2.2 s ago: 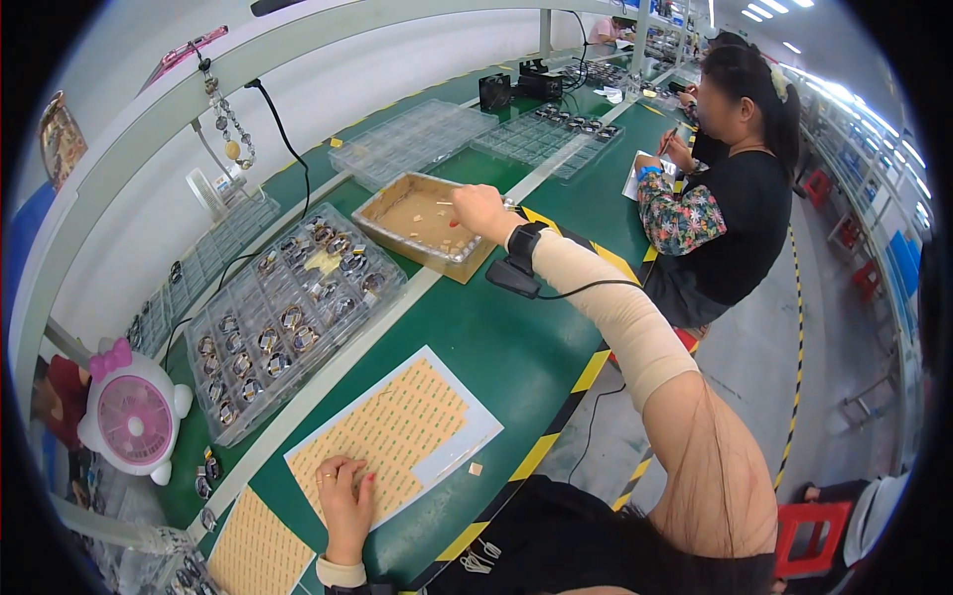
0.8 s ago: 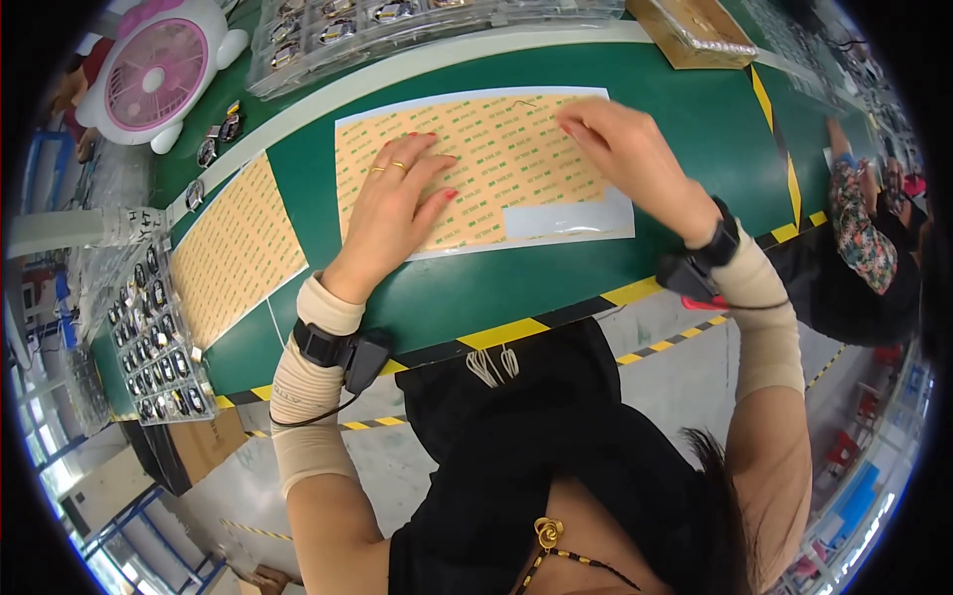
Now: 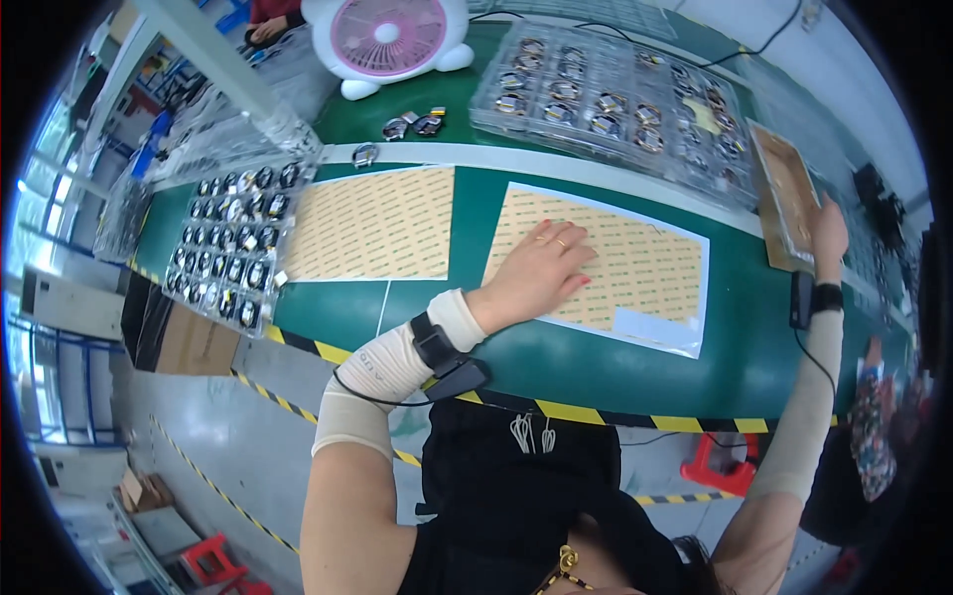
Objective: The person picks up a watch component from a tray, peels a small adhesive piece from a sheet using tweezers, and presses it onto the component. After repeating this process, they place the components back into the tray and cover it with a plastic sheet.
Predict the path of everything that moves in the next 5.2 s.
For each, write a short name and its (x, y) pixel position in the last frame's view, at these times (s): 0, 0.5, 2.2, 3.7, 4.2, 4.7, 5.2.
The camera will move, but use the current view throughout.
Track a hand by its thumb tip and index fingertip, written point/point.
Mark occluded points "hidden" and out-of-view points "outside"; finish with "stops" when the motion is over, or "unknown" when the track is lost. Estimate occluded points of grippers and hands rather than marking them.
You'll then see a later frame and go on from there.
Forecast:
clear plastic tray of watch components: (618, 98) (618, 98) (618, 98) (606, 92) (589, 95) stops
tweezers: hidden hidden (698, 275) (729, 141) (730, 139) (732, 142) (729, 130)
left hand: (583, 281)/(589, 257) (444, 181)/(432, 161) (557, 42)/(539, 33) (460, 82)/(462, 87) (437, 97)/(434, 97) (444, 85)/(444, 91) (438, 85)/(424, 93)
right hand: (816, 199)/(821, 191) (656, 257)/(652, 246) (658, 259)/(657, 248) (724, 136)/(725, 152) (716, 135)/(710, 149) (715, 136)/(711, 154) (706, 134)/(706, 137)

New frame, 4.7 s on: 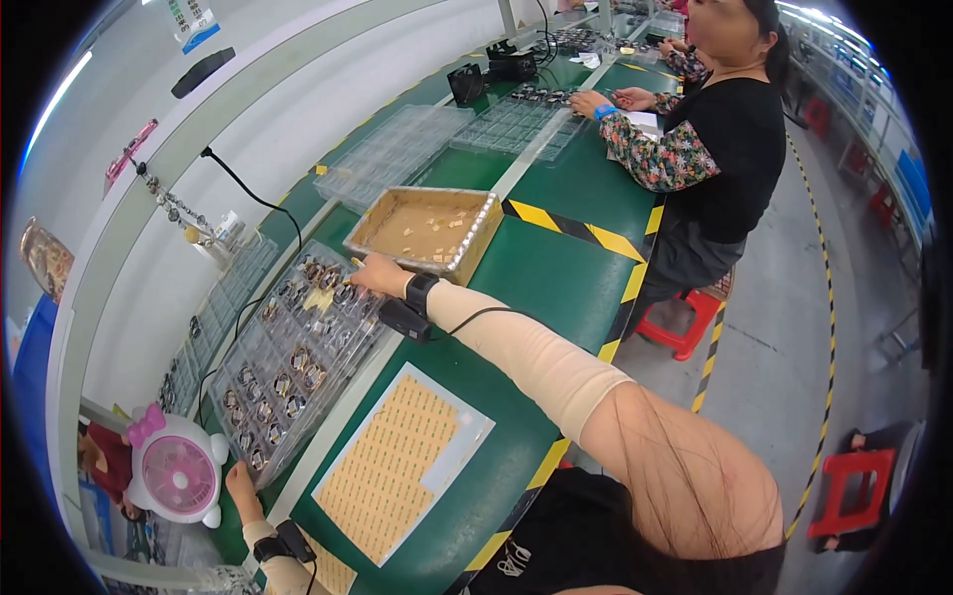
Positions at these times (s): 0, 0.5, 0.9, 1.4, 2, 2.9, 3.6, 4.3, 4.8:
clear plastic tray of watch components: (295, 351) (290, 363) (294, 346) (298, 338) (298, 333) (285, 355) (289, 345) (265, 338) (294, 386)
tweezers: (359, 265) (349, 261) (354, 242) hidden hidden hidden hidden (337, 217) (374, 249)
round watch component: (314, 376) (314, 376) (305, 363) hidden hidden (294, 375) (305, 353) (291, 348) (337, 425)
left hand: (240, 458)/(246, 459) (235, 471)/(237, 483) (227, 443)/(229, 449) (248, 442)/(246, 447) (254, 439)/(253, 448) (227, 456)/(228, 456) (228, 456)/(213, 437) (189, 460)/(185, 432) (253, 559)/(219, 528)
right hand: (348, 282)/(363, 291) (345, 287)/(349, 287) (346, 251)/(359, 259) (357, 240)/(364, 246) (363, 238)/(369, 242) (342, 262)/(353, 273) (345, 261)/(359, 269) (327, 242)/(336, 248) (363, 280)/(367, 288)

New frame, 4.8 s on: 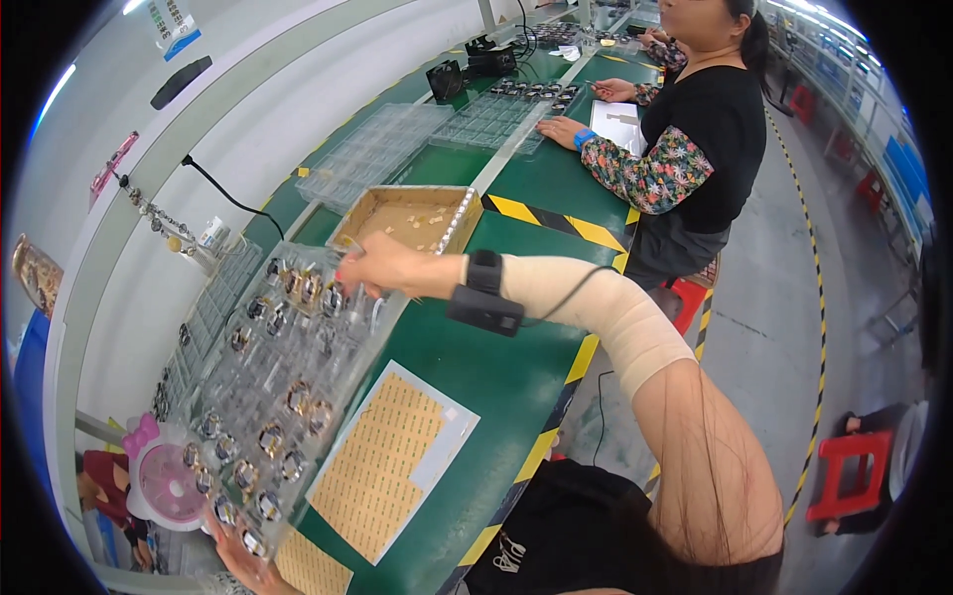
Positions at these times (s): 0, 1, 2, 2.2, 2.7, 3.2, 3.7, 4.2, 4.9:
clear plastic tray of watch components: (283, 384) (375, 447) (390, 467) (374, 473) (369, 476) (374, 455) (370, 476) (372, 490) (368, 486)
tweezers: (354, 247) (482, 329) (494, 324) (497, 323) (493, 326) (479, 334) (478, 334) (505, 306) (507, 305)
round watch component: (317, 416) (437, 494) (469, 479) (461, 485) (458, 486) (445, 493) (448, 499) (473, 467) (473, 465)
left hand: (248, 555)/(215, 525) outside outside/(311, 586) outside/(309, 577) outside/(306, 579) outside outside/(310, 587) outside/(310, 572) unknown
right hand: (345, 277)/(349, 285) (460, 355)/(454, 345) unknown

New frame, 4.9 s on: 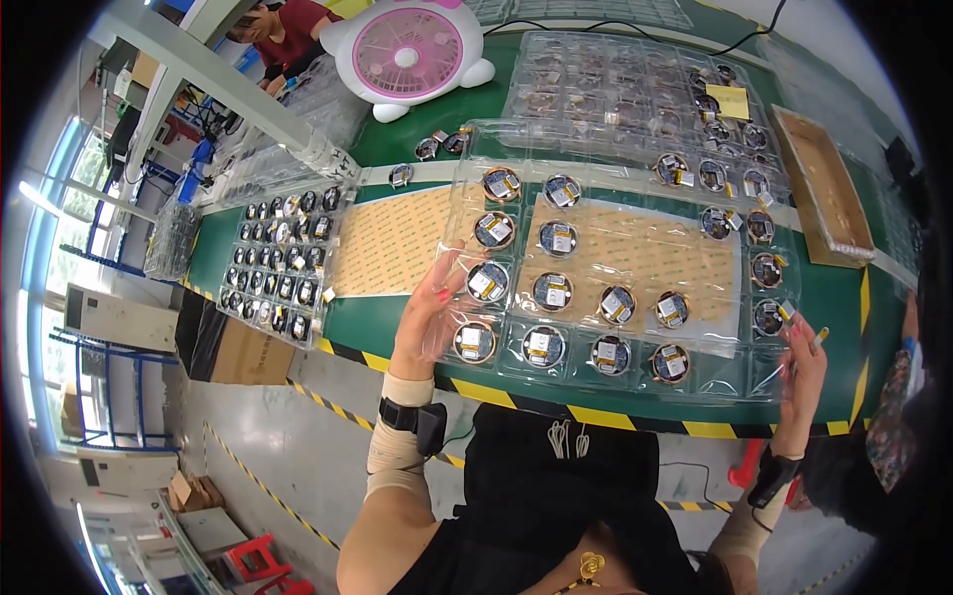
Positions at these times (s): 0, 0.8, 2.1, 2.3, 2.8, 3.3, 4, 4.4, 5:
clear plastic tray of watch components: (619, 270) (620, 263) (616, 258) (625, 243) (638, 248) (649, 224) (661, 244) stops
tweezers: (817, 339) (817, 340) (825, 341) (822, 338) (803, 337) (803, 310) hidden hidden hidden
round watch component: (668, 362) (671, 362) (671, 352) (671, 333) (663, 288) (674, 264) hidden hidden (802, 306)

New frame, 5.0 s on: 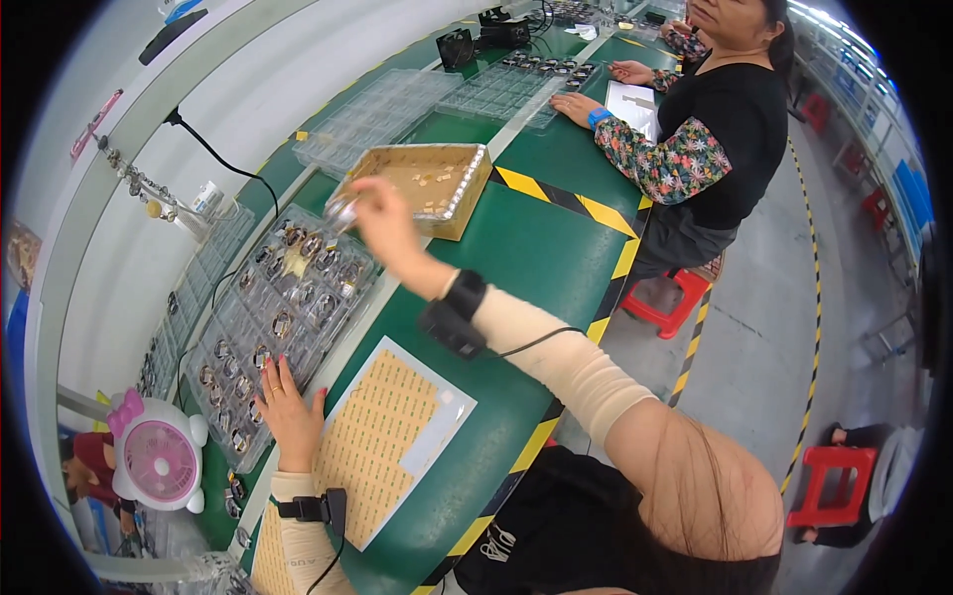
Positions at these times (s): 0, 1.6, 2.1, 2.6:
right hand: (357, 202)/(356, 190) (412, 157)/(422, 139) (442, 135)/(445, 131) (338, 331)/(319, 306)

